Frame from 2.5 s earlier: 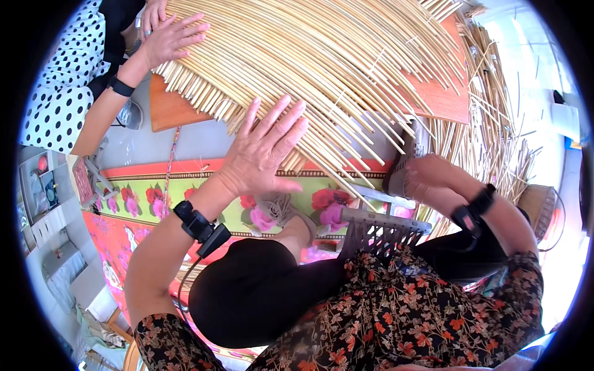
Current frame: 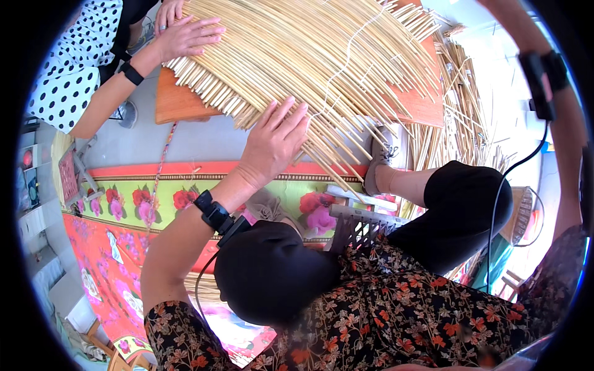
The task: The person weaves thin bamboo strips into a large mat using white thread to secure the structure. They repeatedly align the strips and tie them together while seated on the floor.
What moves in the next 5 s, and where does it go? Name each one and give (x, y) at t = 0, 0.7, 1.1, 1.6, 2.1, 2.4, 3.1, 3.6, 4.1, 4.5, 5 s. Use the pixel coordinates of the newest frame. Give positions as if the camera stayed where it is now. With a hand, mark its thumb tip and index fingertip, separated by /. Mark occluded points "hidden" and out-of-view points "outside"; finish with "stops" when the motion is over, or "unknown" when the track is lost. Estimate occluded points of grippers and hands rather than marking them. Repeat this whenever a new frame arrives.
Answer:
white thread: (345, 65) (315, 119) (304, 125) (324, 79) (328, 68) (326, 74) stops
left hand: (303, 139)/(305, 120) (293, 183)/(292, 203) (307, 154)/(317, 143) (322, 142)/(319, 134) stops
right hand: outside (326, 92)/(326, 93) (306, 110)/(309, 114) (309, 126)/(310, 128) (314, 112)/(315, 114) (330, 116)/(338, 113) (329, 124)/(332, 121) (329, 125)/(332, 121) (329, 123)/(333, 121) (329, 125)/(333, 121) (330, 130)/(331, 126)

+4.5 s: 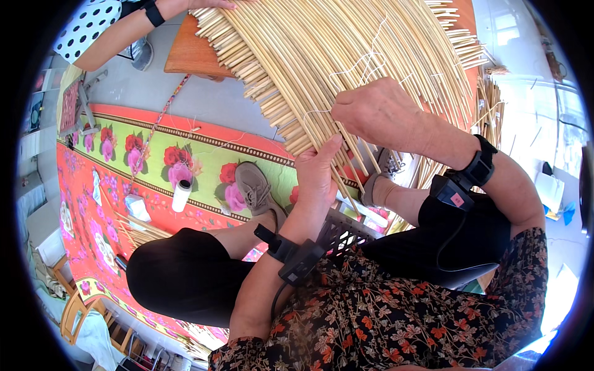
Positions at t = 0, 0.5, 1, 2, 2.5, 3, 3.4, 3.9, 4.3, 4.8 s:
bamboo strip mat: (338, 51) (339, 50) (340, 47) (338, 48) (354, 52) (358, 59) (362, 63) stops
white thread: (358, 65) (359, 66) (359, 65) (357, 73) (345, 87) (345, 87) (344, 88) (342, 89) (330, 111) (322, 112)
right hand: (346, 120)/(351, 117) (346, 125)/(348, 122) (350, 123)/(354, 120) (333, 140)/(329, 131) (397, 200)/(390, 191) (335, 135)/(327, 130) (330, 140)/(325, 131) (334, 140)/(334, 124) (339, 144)/(338, 128) (359, 117)/(352, 118)

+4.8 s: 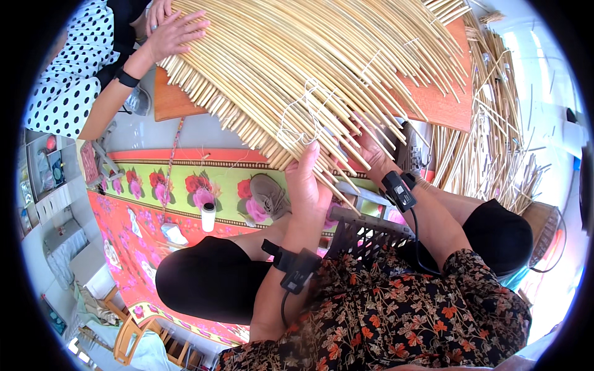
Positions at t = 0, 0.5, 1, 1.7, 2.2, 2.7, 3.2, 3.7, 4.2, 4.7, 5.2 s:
white thread: (302, 119) (296, 132) (301, 129) (299, 140) (301, 142) (288, 141) (354, 124) (336, 127) (338, 127) (344, 128) (335, 123)
left hand: (313, 144)/(308, 131) (317, 141)/(314, 128) (315, 144)/(314, 133) (316, 143)/(314, 133) (315, 146)/(313, 134) (310, 146)/(309, 132) (293, 140)/(295, 129) (289, 142)/(292, 130) (288, 144)/(291, 134) (292, 141)/(294, 130) (297, 144)/(298, 134)
right hand: (350, 109)/(343, 111) (374, 125)/(367, 120) (347, 145)/(345, 134) (343, 119)/(330, 118) (336, 140)/(333, 127) (366, 135)/(362, 137) (357, 137)/(356, 135) (322, 134)/(316, 129) (331, 132)/(324, 129) (330, 125)/(328, 127) (333, 112)/(332, 115)

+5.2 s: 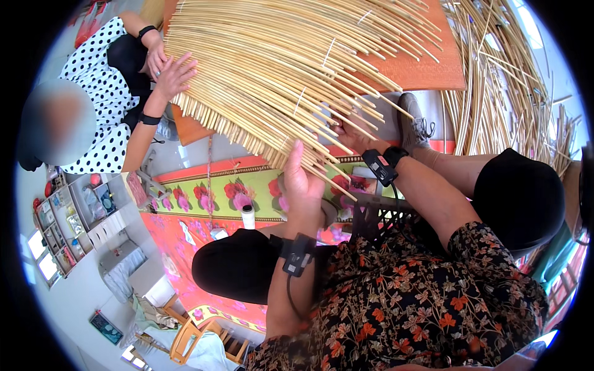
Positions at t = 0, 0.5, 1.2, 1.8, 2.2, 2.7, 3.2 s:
bamboo strip mat: (278, 65) (273, 78) stops
left hand: (296, 144)/(298, 134) (261, 163)/(266, 155) (272, 126)/(264, 86) unknown
right hand: (334, 104)/(333, 108) (333, 112)/(330, 118) (345, 128)/(343, 126) (347, 134)/(345, 130) (347, 136)/(346, 131) stops

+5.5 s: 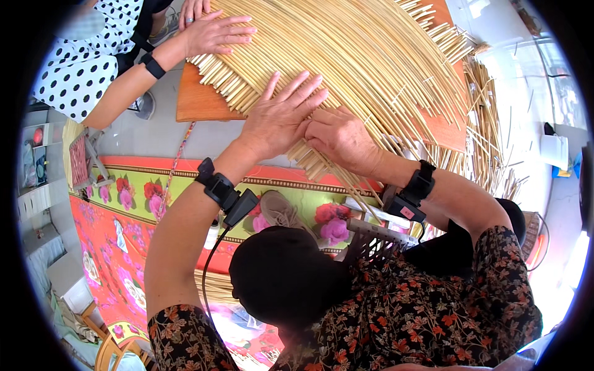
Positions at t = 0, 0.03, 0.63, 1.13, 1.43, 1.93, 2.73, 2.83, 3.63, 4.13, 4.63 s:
white thread: hidden hidden (319, 125) (362, 65) (370, 68) (334, 119) (330, 126) (330, 126) (332, 125) (332, 123) (336, 116)
left hand: (312, 122)/(325, 90) (312, 122)/(325, 91) (313, 120)/(323, 93) (313, 120)/(323, 89) (306, 125)/(313, 90) (297, 119)/(306, 78) (301, 118)/(307, 79) unknown
right hand: (312, 144)/(314, 139) (311, 143)/(313, 139) (317, 97)/(318, 105) unknown

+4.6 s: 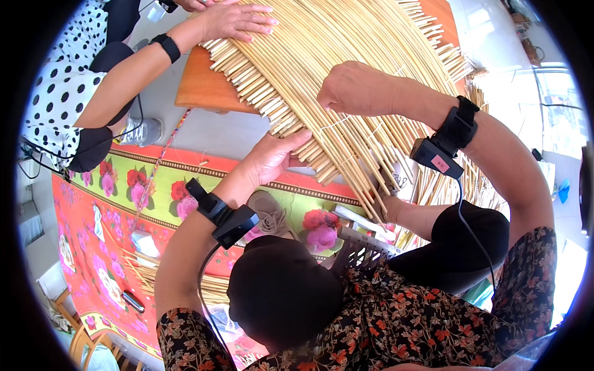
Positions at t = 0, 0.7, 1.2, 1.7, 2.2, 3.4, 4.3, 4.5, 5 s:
bamboo strip mat: (339, 65) (319, 83) (311, 70) stops
white thread: (336, 123) (382, 89) (352, 88) (352, 88) (353, 86) (337, 99) (340, 115) (337, 122) (340, 135)
left hand: (308, 130)/(313, 124) (321, 144)/(329, 140) (284, 175)/(290, 182) (328, 112)/(351, 84) unknown
right hand: (332, 105)/(340, 102) (335, 122)/(338, 119) (359, 140)/(348, 126) (348, 167)/(347, 150) (333, 178)/(329, 162) (340, 176)/(338, 162) (380, 154)/(380, 153) (369, 171)/(370, 166) (364, 179)/(368, 180)

